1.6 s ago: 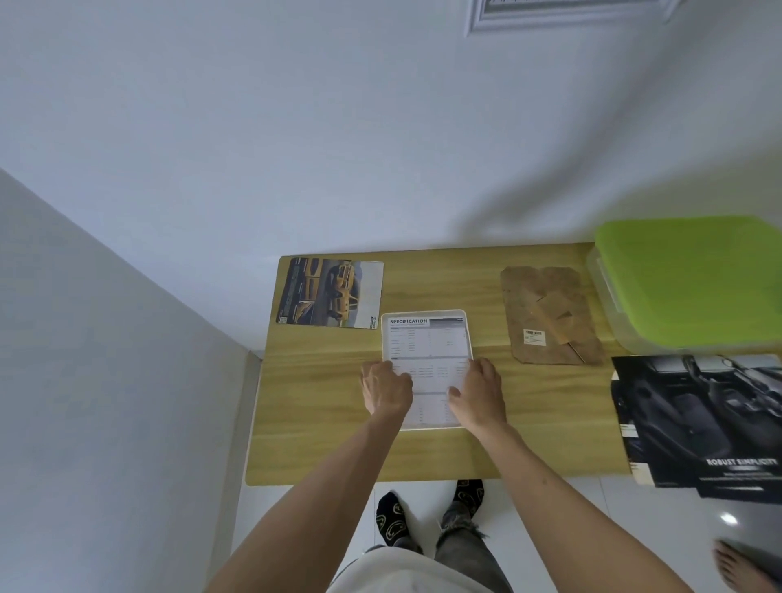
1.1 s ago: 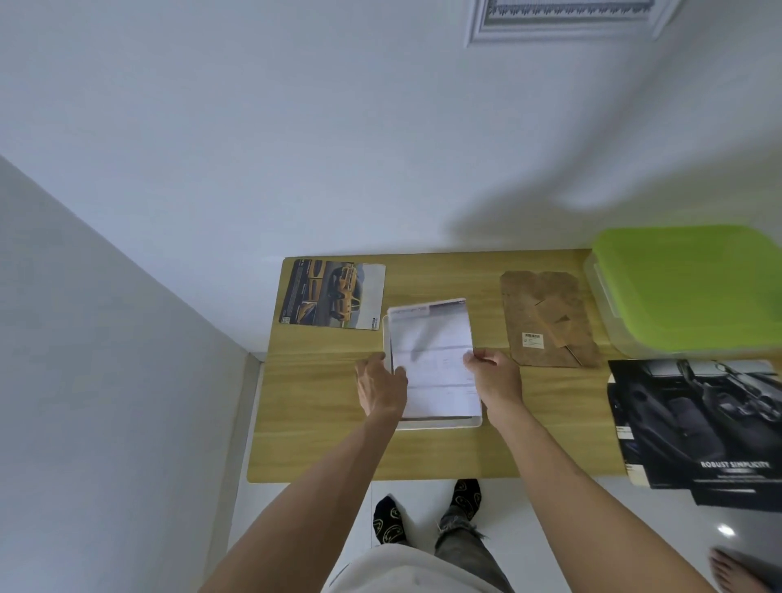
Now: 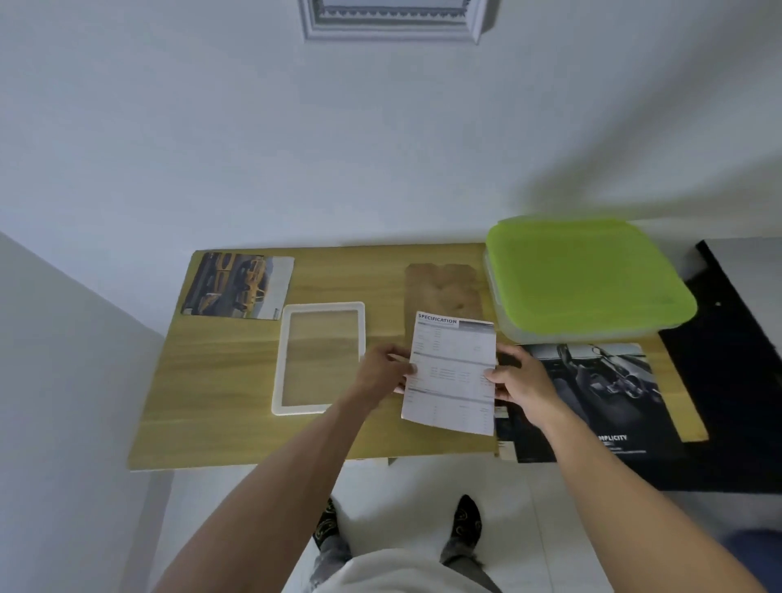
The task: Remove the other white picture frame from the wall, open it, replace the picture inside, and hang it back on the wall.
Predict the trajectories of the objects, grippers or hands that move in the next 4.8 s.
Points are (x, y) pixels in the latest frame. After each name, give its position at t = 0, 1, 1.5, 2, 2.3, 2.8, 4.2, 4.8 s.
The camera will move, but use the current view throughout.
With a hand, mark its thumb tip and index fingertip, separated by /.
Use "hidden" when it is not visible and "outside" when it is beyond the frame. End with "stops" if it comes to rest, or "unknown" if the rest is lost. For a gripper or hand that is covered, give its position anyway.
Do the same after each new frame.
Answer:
white specification sheet: (450, 373) (533, 401) (553, 397) stops
yellow pickup truck picture: (238, 285) (238, 285) (238, 285) (238, 285) (238, 285) (236, 295) (300, 299) (319, 357)
left hand: (411, 374)/(411, 363) (523, 409)/(510, 399) (441, 356)/(427, 343) (259, 315)/(253, 303) (235, 312)/(235, 290) (234, 330)/(232, 324) (261, 297)/(266, 290) (283, 356)/(284, 346)
right hand: (489, 379)/(491, 349) (571, 402)/(563, 380) (474, 359)/(475, 338) (308, 314)/(311, 295) (264, 318)/(268, 297) (278, 326)/(273, 320) (339, 304)/(342, 302) (358, 359)/(364, 336)

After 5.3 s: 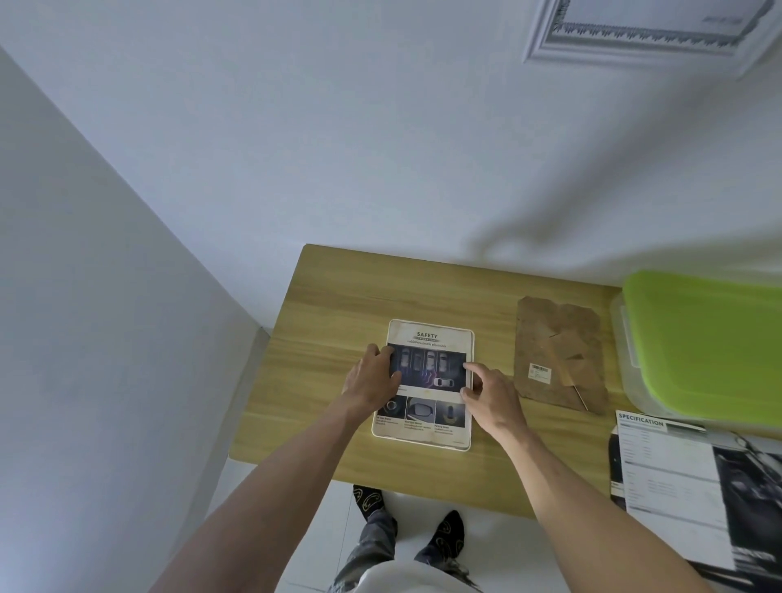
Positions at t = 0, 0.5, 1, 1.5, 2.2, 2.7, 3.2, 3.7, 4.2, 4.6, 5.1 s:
brown frame backing board: (560, 355) (560, 355) (560, 355) (560, 352) (461, 347) (425, 380) (427, 385) stops
left hand: (398, 371)/(390, 353) (402, 369)/(395, 333) (438, 342)/(427, 317) (541, 373)/(524, 360) (419, 372)/(424, 350) (383, 404)/(384, 384) (385, 404)/(384, 397) (379, 404)/(376, 408) (389, 410)/(404, 335) (392, 414)/(414, 331) (392, 408)/(414, 328)
right hand: (464, 389)/(467, 362) (464, 391)/(466, 364) (524, 377)/(529, 360) (586, 391)/(597, 371) (497, 399)/(506, 368) (462, 428)/(473, 397) (464, 436)/(474, 409) (464, 430)/(474, 406) (458, 427)/(458, 363) (454, 429)/(454, 351) (458, 432)/(447, 341)

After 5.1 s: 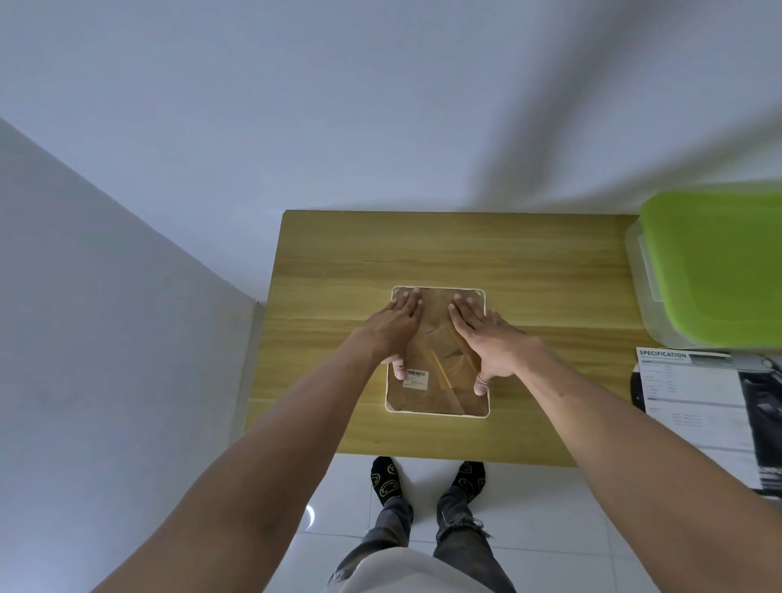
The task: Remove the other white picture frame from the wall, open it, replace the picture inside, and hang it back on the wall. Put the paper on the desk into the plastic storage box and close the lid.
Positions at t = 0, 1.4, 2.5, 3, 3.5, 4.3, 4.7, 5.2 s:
white picture frame: (437, 351) (499, 281) outside hidden hidden hidden hidden hidden
brown frame backing board: (437, 351) (506, 298) hidden hidden hidden hidden hidden hidden
left hand: (404, 378)/(418, 291) (492, 284)/(490, 297) unknown
right hand: (476, 394)/(454, 301) (534, 229)/(535, 224) unknown

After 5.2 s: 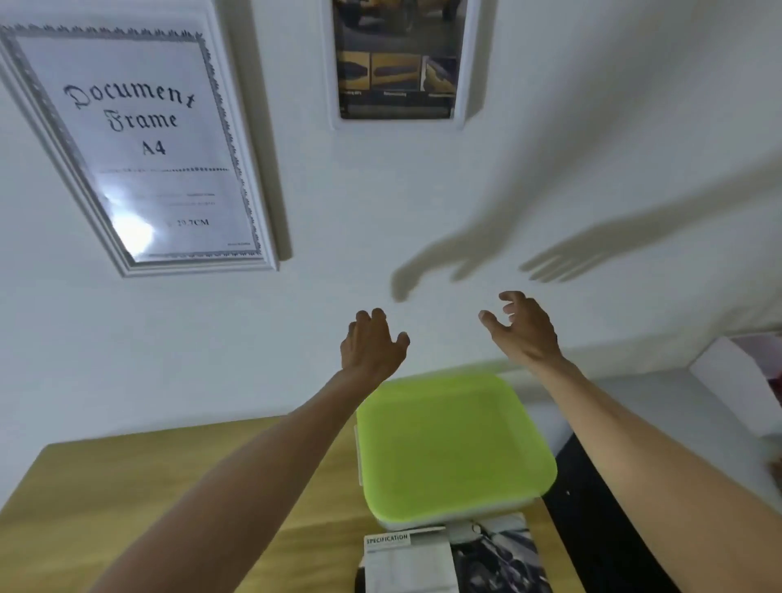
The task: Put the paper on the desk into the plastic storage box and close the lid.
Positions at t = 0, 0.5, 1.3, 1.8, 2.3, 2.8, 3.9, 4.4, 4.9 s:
white specification sheet: (409, 572) (409, 572) (409, 572) (409, 572) (409, 572) (409, 572) outside outside outside
green plastic lid: (452, 444) (454, 442) (430, 439) (299, 469) (246, 488) (250, 498) stops
stack of dark car brochures: (483, 562) (483, 562) (483, 562) (483, 562) (483, 562) (483, 562) outside outside outside
left hand: (402, 332)/(381, 318) (407, 471)/(386, 479) (369, 487)/(332, 463) (219, 537)/(188, 507) (160, 548)/(136, 519) (168, 555)/(143, 535) outside outside outside
right hand: (483, 313)/(500, 297) (518, 439)/(536, 430) (493, 443)/(511, 416) (365, 490)/(392, 441) (308, 504)/(339, 469) (312, 515)/(336, 482) outside/(558, 575) outside/(550, 575) outside/(533, 587)

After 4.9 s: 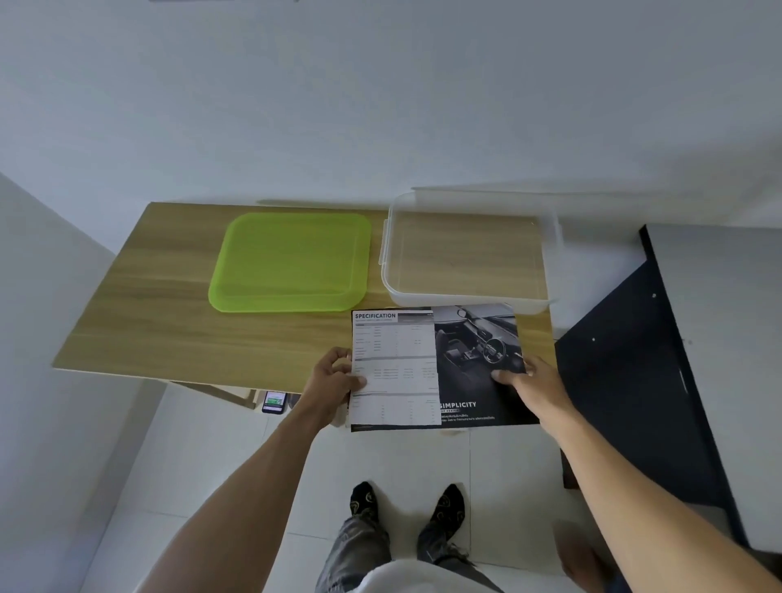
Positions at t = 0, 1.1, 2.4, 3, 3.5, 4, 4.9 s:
white specification sheet: (395, 367) (425, 248) (432, 263) (417, 258) (417, 258) (417, 258) hidden
green plastic lid: (292, 262) (292, 262) (292, 262) (292, 262) (293, 262) (277, 262) (466, 245)
stack of dark car brochures: (448, 367) (477, 259) (472, 271) (482, 269) (482, 269) (482, 269) hidden
left hand: (360, 388)/(358, 368) (388, 256)/(391, 229) (418, 283)/(418, 263) (340, 229)/(333, 210) (242, 273)/(215, 264) (215, 270)/(198, 261) (401, 235)/(382, 233)
right hand: (493, 374)/(507, 362) (522, 266)/(555, 235) (483, 280)/(485, 253) (385, 218)/(397, 200) (325, 268)/(356, 245) (318, 266)/(354, 252) (536, 249)/(554, 240)

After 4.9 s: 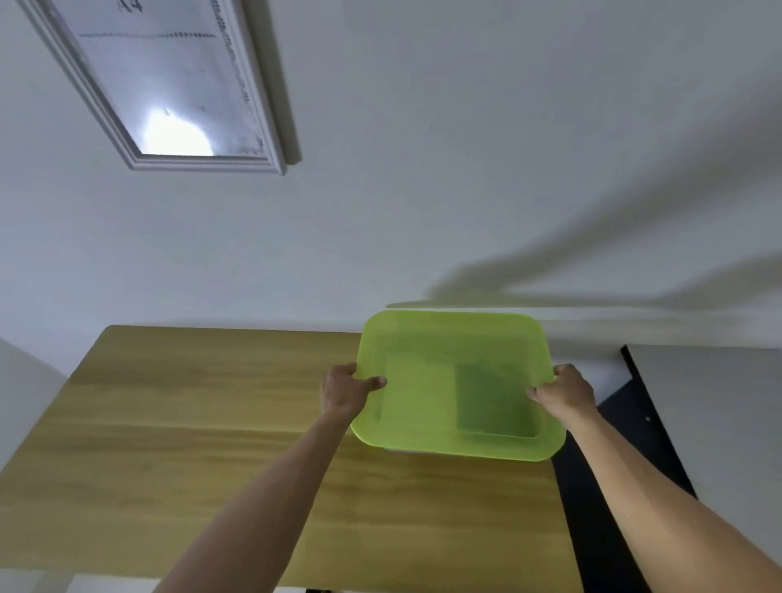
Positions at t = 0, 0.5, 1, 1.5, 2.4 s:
left hand: (389, 381)/(368, 374) (402, 380)/(373, 377) (402, 388)/(374, 387) (396, 390)/(374, 374) (422, 377)/(387, 349)
right hand: (531, 391)/(549, 382) (539, 389)/(553, 389) (536, 389)/(553, 390) (532, 394)/(544, 382) (483, 382)/(503, 353)

